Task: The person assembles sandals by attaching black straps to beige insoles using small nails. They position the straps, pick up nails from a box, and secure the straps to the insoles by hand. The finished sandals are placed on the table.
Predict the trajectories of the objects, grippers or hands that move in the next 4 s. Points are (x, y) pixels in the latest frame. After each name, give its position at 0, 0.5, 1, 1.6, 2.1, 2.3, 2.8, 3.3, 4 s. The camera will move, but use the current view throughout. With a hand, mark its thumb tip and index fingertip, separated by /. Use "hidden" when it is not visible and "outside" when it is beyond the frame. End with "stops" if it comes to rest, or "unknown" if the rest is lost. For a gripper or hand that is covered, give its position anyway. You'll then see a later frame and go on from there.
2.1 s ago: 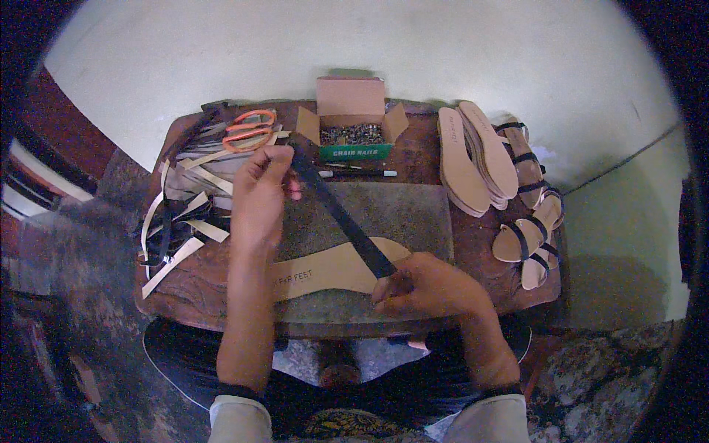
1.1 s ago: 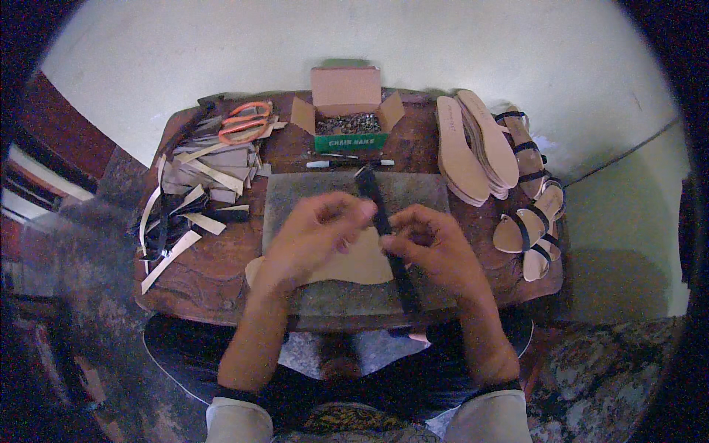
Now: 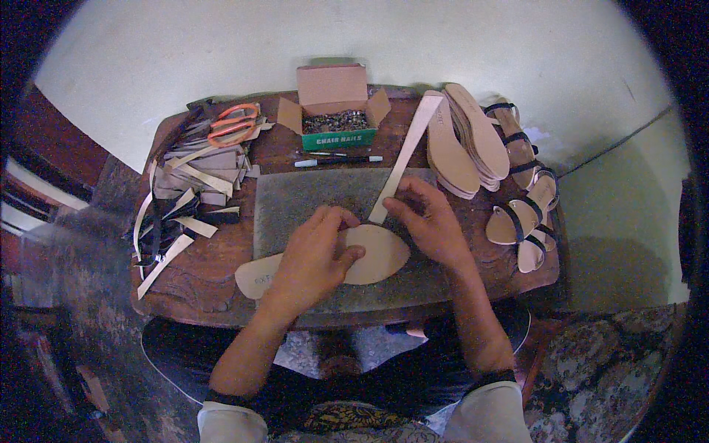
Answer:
black strap with beige underside: (405, 155) (382, 164) (370, 173) (285, 153) (292, 158) (293, 159) (318, 166) (295, 139) (300, 147)
beige insole: (323, 261) (329, 269) (318, 277) (271, 260) (268, 266) (267, 267) (291, 272) (278, 242) (276, 248)
left hand: (359, 251)/(351, 223) (354, 248)/(349, 233) (353, 252)/(347, 244) (296, 231)/(293, 231) (303, 238)/(300, 235) (303, 241)/(301, 237) (320, 245)/(315, 241) (304, 216)/(300, 215) (306, 222)/(304, 223)
right hand: (388, 204)/(387, 196) (373, 228)/(372, 211) (366, 239)/(362, 227) (339, 122)/(341, 118) (337, 122)/(336, 117) (337, 122)/(338, 117) (355, 125)/(350, 119) (333, 118)/(338, 111) (347, 121)/(351, 110)

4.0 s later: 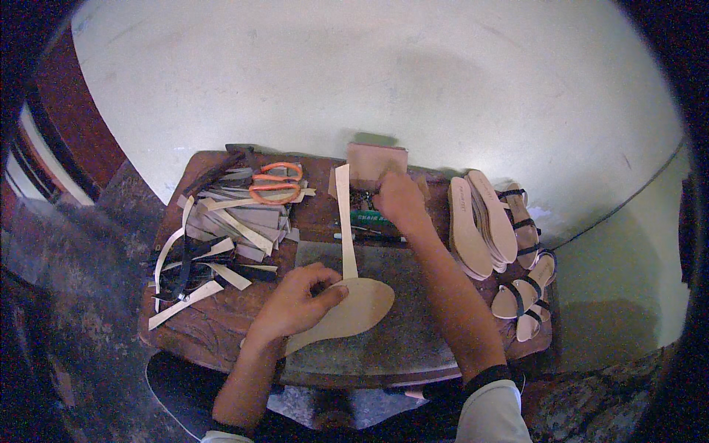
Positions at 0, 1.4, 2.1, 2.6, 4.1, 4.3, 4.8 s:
black strap with beige underside: (346, 221) (351, 225) (359, 228) (364, 211) (357, 203) (370, 207) (398, 220)
beige insole: (330, 317) (332, 319) (338, 323) (342, 307) (335, 296) (344, 300) (359, 321)
small metal nail: hidden hidden hidden hidden hidden (383, 197) (400, 293)
left hand: (345, 292)/(339, 291) (349, 295)/(343, 293) (352, 300)/(346, 296) (358, 280)/(351, 278) (353, 268)/(349, 267) (362, 274)/(357, 270) (376, 303)/(371, 291)
right hand: (380, 197)/(384, 187) (373, 188)/(380, 188) (397, 205)/(391, 197) (393, 192)/(397, 192) (384, 198)/(386, 193) (389, 199)/(393, 195) (408, 307)/(407, 295)

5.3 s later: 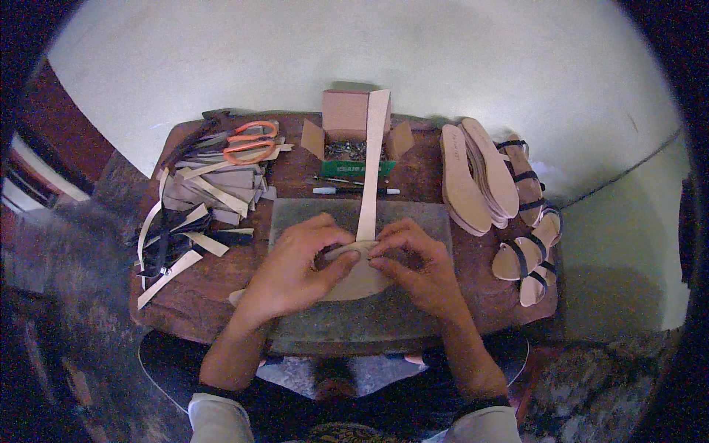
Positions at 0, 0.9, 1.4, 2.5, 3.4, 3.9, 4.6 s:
black strap with beige underside: (372, 166) (376, 167) (372, 164) (369, 160) (383, 162) (391, 168) (399, 179)
right hand: (374, 268)/(380, 251) (377, 265)/(379, 254) (374, 261)/(377, 250) (373, 256)/(379, 240) (369, 258)/(374, 236) (370, 261)/(376, 243) (367, 261)/(373, 247)

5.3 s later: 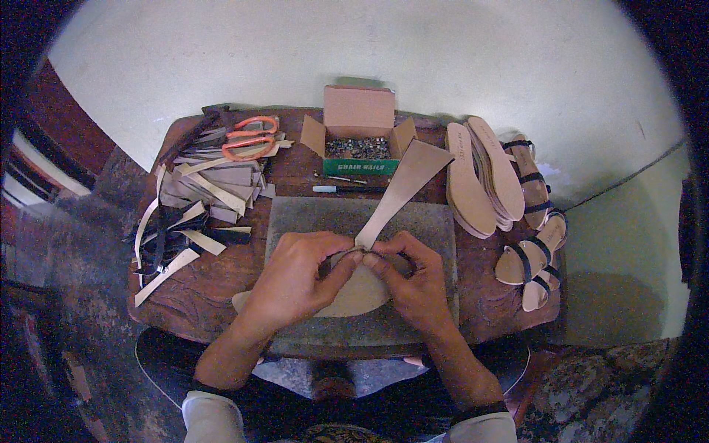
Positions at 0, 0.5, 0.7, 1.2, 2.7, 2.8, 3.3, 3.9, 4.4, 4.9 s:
black strap with beige underside: (399, 192) (400, 202) (404, 199) (380, 165) (377, 177) (378, 179) (390, 196) (346, 264) (325, 263) (312, 263)
beige insole: (335, 300) (334, 302) (333, 302) (334, 295) (334, 302) (335, 303) (340, 302) (316, 277) (318, 279) (310, 270)
left hand: (355, 260)/(351, 252) (353, 260)/(349, 253) (354, 259)/(350, 253) (351, 259)/(349, 250) (355, 266)/(352, 262) (357, 267)/(352, 263) (361, 267)/(356, 263) (290, 235)/(299, 233) (287, 249)/(291, 237) (272, 240)/(274, 241)
right hand: (367, 261)/(373, 253) (366, 262)/(375, 258) (366, 263)/(373, 252) (365, 262)/(371, 246) (371, 264)/(370, 250) (381, 254)/(378, 237) (392, 259)/(394, 219) (400, 288)/(388, 256) (386, 286)/(371, 268) (371, 292)/(364, 267)

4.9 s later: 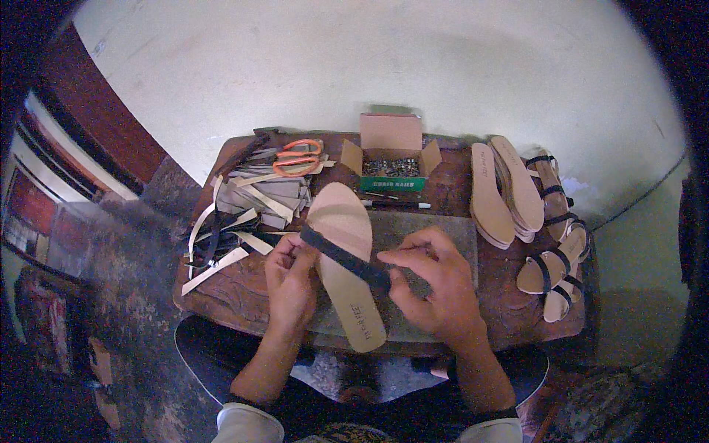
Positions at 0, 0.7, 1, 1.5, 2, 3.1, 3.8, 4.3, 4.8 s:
black strap with beige underside: (346, 259) (364, 240) (374, 254) (391, 277) (383, 274) (395, 284) (382, 291) (382, 297) (356, 266)
beige insole: (345, 268) (354, 267) (362, 274) (386, 286) (385, 284) (396, 281) (388, 291) (386, 295) (384, 276)
left hand: (314, 241)/(316, 241) (320, 248)/(319, 248) (329, 272)/(321, 269) (352, 287)/(341, 285) (351, 283)/(342, 275) (368, 287)/(358, 282) (368, 280)/(367, 268) (363, 285)/(365, 276) (352, 250)/(360, 244)
right hand: (393, 284)/(388, 262) (422, 249)/(422, 227) (431, 242)/(427, 219) (423, 248)/(417, 219) (406, 252)/(403, 227) (415, 250)/(417, 237) (391, 265)/(390, 251) (391, 270)/(382, 256) (415, 248)/(415, 233)

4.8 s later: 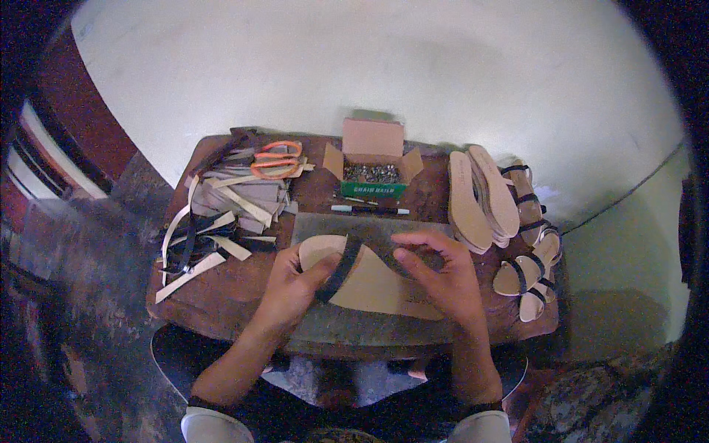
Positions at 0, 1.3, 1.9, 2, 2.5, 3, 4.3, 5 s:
black strap with beige underside: (341, 272) (346, 262) (358, 279) (358, 282) (372, 292) (383, 290) (378, 290) (371, 296)
small metal nail: hidden (384, 159) (409, 260) (401, 267) (385, 272) (379, 265) (369, 265) hidden
left hand: (338, 257)/(344, 250) (339, 251)/(342, 245) (349, 262)/(351, 256) (350, 264)/(352, 257) (357, 274)/(357, 263) (359, 275)/(358, 262) (357, 274)/(355, 264) (360, 277)/(353, 270)
right hand: (401, 254)/(401, 240) (383, 164)/(388, 160) (414, 263)/(413, 256) (410, 271)/(410, 262) (390, 281)/(390, 268) (388, 276)/(388, 260) (380, 268)/(374, 250) (375, 278)/(370, 257)

